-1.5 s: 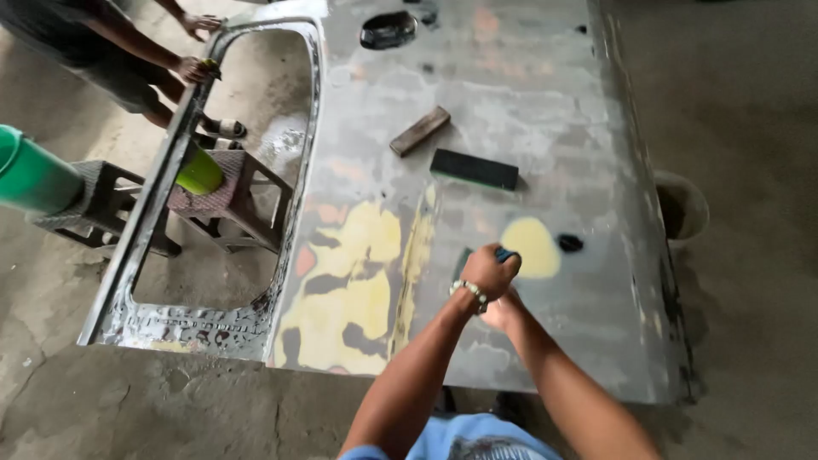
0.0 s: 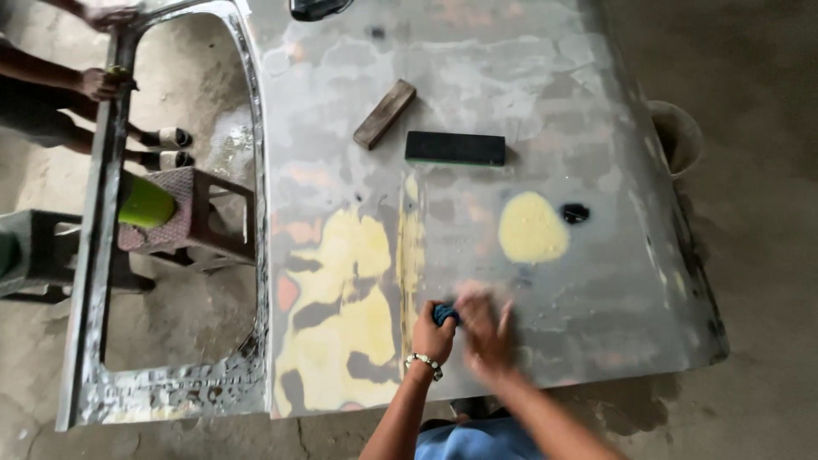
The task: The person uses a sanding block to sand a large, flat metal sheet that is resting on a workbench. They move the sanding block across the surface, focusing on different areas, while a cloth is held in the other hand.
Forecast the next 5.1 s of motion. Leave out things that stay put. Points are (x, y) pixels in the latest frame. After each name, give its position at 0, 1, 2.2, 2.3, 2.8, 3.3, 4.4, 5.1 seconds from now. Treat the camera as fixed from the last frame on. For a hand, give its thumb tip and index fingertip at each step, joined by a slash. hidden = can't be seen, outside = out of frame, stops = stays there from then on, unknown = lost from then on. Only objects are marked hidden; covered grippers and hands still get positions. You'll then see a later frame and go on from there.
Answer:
blue cloth: (444, 313) (489, 309) (593, 300) (597, 299) (600, 290) (579, 284) (547, 286) (571, 308)
small dark sanding pad: hidden (514, 321) (627, 241) (616, 244) (598, 266) hidden (542, 269) (558, 289)
left hand: (452, 318)/(443, 308) (496, 313)/(489, 300) (602, 303)/(592, 291) (605, 303)/(594, 290) (607, 289)/(598, 276) (583, 283)/(573, 268) (550, 284)/(546, 276) (577, 311)/(571, 304)
right hand: (470, 327)/(463, 304) (494, 340)/(497, 313) (616, 259)/(623, 233) (608, 264)/(613, 238) (608, 275)/(611, 248) (578, 256)/(580, 232) (550, 295)/(541, 265) (589, 257)/(587, 230)

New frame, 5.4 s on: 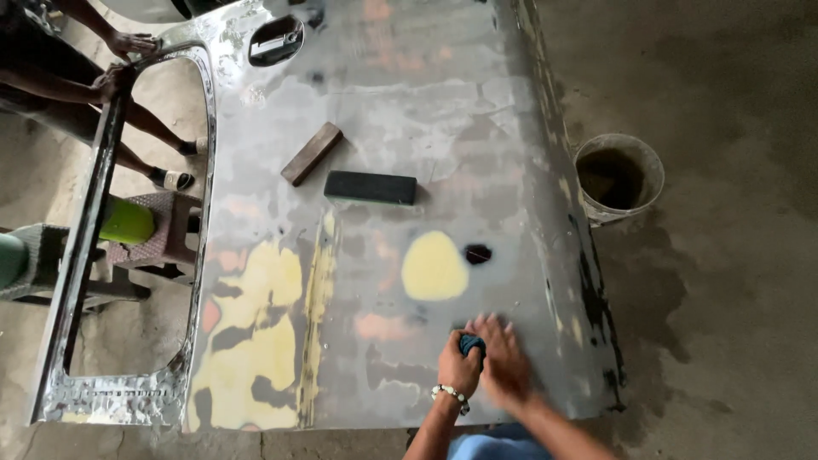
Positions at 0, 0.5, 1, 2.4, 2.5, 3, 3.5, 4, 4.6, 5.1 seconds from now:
blue cloth: (472, 344) (486, 353) (486, 363) (492, 370) (489, 368) (474, 375) (463, 378) (458, 380) (522, 354) (533, 345)
small dark sanding pad: (460, 331) (469, 346) (511, 347) (551, 318) (554, 316) (548, 329) (518, 354) (532, 353) hidden hidden
left hand: (474, 347)/(471, 338) (489, 355)/(484, 343) (490, 364)/(486, 353) (492, 370)/(492, 361) (490, 372)/(490, 365) (475, 380)/(475, 369) (465, 383)/(467, 372) (462, 379)/(462, 369) (524, 353)/(522, 342) (537, 342)/(530, 330)
right hand: (484, 353)/(477, 322) (483, 372)/(476, 342) (499, 379)/(498, 347) (515, 370)/(507, 346) (544, 337)/(549, 314) (529, 350)/(536, 325) (500, 375)/(511, 349) (517, 367)/(528, 345) (534, 386)/(535, 358) (535, 353)/(533, 319)

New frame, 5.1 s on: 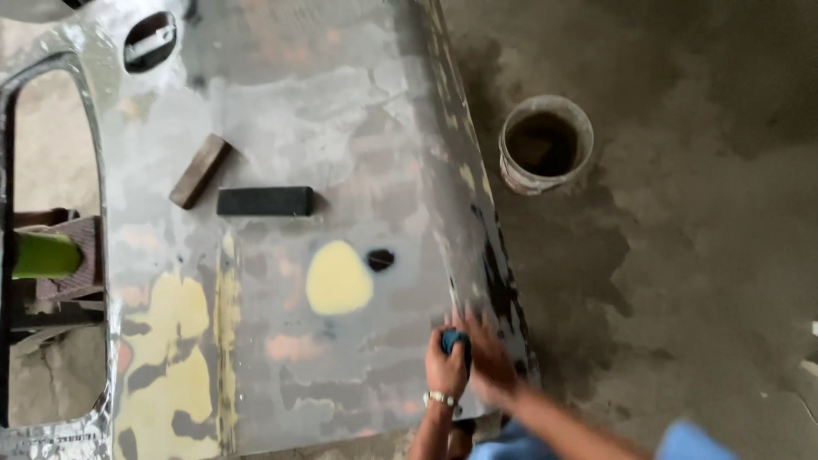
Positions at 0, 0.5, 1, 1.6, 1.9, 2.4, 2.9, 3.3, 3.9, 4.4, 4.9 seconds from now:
blue cloth: (454, 341) (452, 376) (436, 407) (406, 391) (391, 387) (373, 383) (332, 384) (347, 380) (333, 388) (301, 398) (313, 396)
small dark sanding pad: hidden (451, 292) (435, 336) (428, 383) (371, 305) (361, 295) (326, 320) (316, 276) (311, 360) (275, 383) (281, 369)
left hand: (457, 338)/(450, 326) (456, 376)/(451, 362) (441, 414)/(434, 401) (415, 389)/(392, 384) (395, 387)/(377, 376) (375, 380)/(374, 378) (336, 382)/(317, 370) (339, 384)/(308, 365) (340, 402)/(302, 374) (306, 401)/(268, 393) (310, 397)/(287, 391)
right hand: (456, 349)/(454, 315) (453, 311)/(446, 285) (435, 359)/(425, 332) (436, 427)/(416, 399) (376, 332)/(359, 309) (371, 312)/(356, 289) (334, 338)/(318, 320) (319, 296)/(308, 275) (331, 380)/(306, 363) (292, 413)/(264, 396) (295, 379)/(271, 373)

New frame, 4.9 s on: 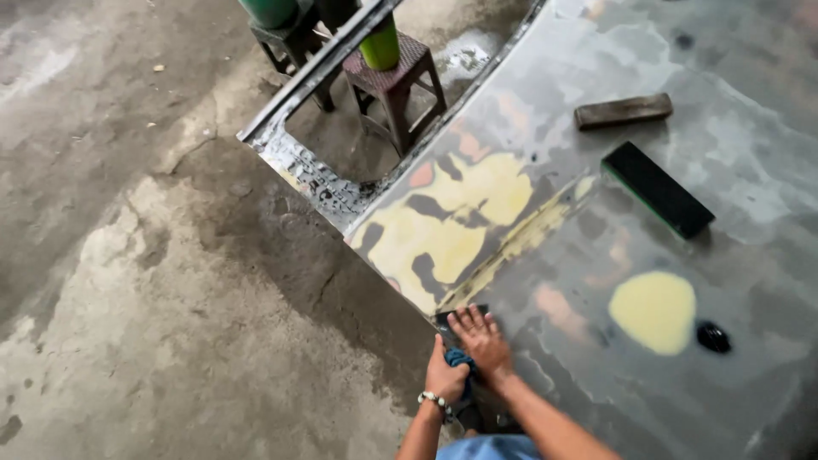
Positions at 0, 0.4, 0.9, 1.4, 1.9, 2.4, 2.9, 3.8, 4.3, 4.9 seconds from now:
blue cloth: (459, 360) (454, 353) (453, 352) (484, 387) (442, 330) (400, 290) (385, 283) (391, 262) (393, 270) (384, 256)
small dark sanding pad: (460, 317) (445, 311) (452, 313) (532, 376) (424, 280) (383, 236) (387, 255) (420, 209) (439, 182) (446, 169)
left hand: (462, 362)/(435, 331) (456, 349)/(444, 329) (453, 347)/(438, 325) (486, 379)/(484, 358) (442, 328)/(418, 312) (402, 290)/(383, 273) (393, 286)/(369, 267) (389, 267)/(379, 247) (398, 277)/(378, 246) (384, 257)/(372, 231)
right hand: (462, 336)/(452, 312) (460, 321)/(447, 300) (461, 332)/(444, 308) (542, 404)/(521, 376) (431, 301)/(414, 278) (387, 252)/(374, 231) (390, 270)/(380, 251) (409, 219)/(410, 197) (430, 203)/(428, 178) (432, 187)/(436, 165)

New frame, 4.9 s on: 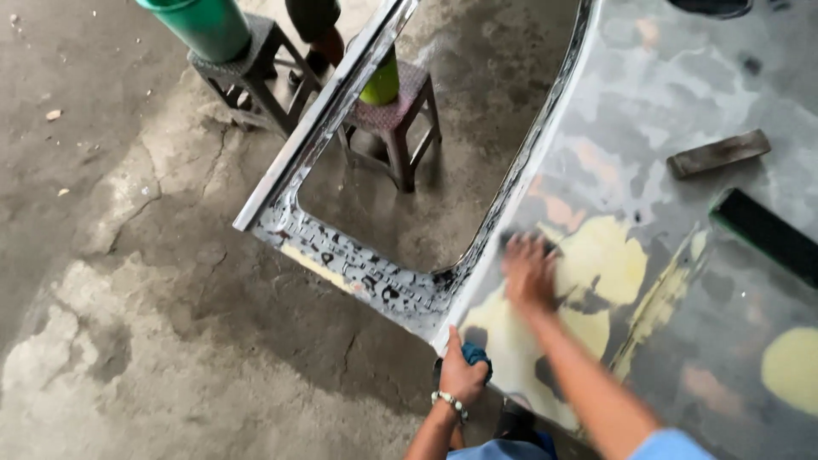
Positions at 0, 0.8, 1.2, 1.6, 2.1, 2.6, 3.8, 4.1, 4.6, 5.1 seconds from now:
blue cloth: (476, 358) (514, 348) (519, 338) (524, 330) (521, 341) (525, 358) (526, 364) (526, 365) (522, 371) (521, 375)
small dark sanding pad: (525, 244) (546, 246) (544, 245) (541, 244) (535, 247) (510, 280) (529, 253) (534, 245) (541, 255) (577, 264)
left hand: (481, 362)/(447, 324) (515, 317)/(487, 282) (517, 308)/(481, 274) (521, 298)/(480, 265) (514, 323)/(482, 294) (511, 329)/(479, 293) (499, 333)/(474, 296) (499, 334)/(477, 298) (498, 326)/(478, 296) (516, 333)/(479, 297)
right hand: (510, 266)/(511, 240) (535, 263)/(538, 239) (529, 260)/(535, 236) (525, 260)/(528, 234) (522, 262)/(520, 237) (497, 305)/(482, 284) (512, 264)/(500, 240) (510, 256)/(508, 236) (517, 266)/(516, 244) (552, 274)/(552, 249)

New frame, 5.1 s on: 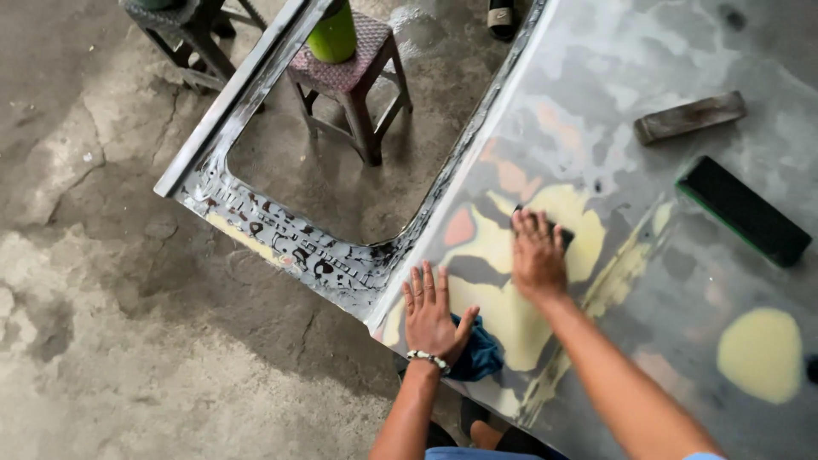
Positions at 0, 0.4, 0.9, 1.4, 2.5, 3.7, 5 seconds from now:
blue cloth: (477, 350) (493, 361) (566, 353) (526, 356) (538, 364) (532, 374) (512, 376)
small dark sanding pad: (543, 229) (567, 256) (520, 301) (530, 277) (564, 282) (530, 351) (566, 317)
left hand: (473, 304)/(433, 266) (503, 375)/(496, 337) (583, 334)/(557, 333) (545, 345)/(528, 345) (563, 372)/(543, 354) (548, 376)/(529, 354) (532, 384)/(513, 369)
right hand: (516, 240)/(517, 213) (538, 269)/(538, 240) (511, 272)/(511, 242) (500, 295)/(496, 272) (515, 287)/(543, 254) (478, 385)/(497, 341) (513, 322)/(552, 290)

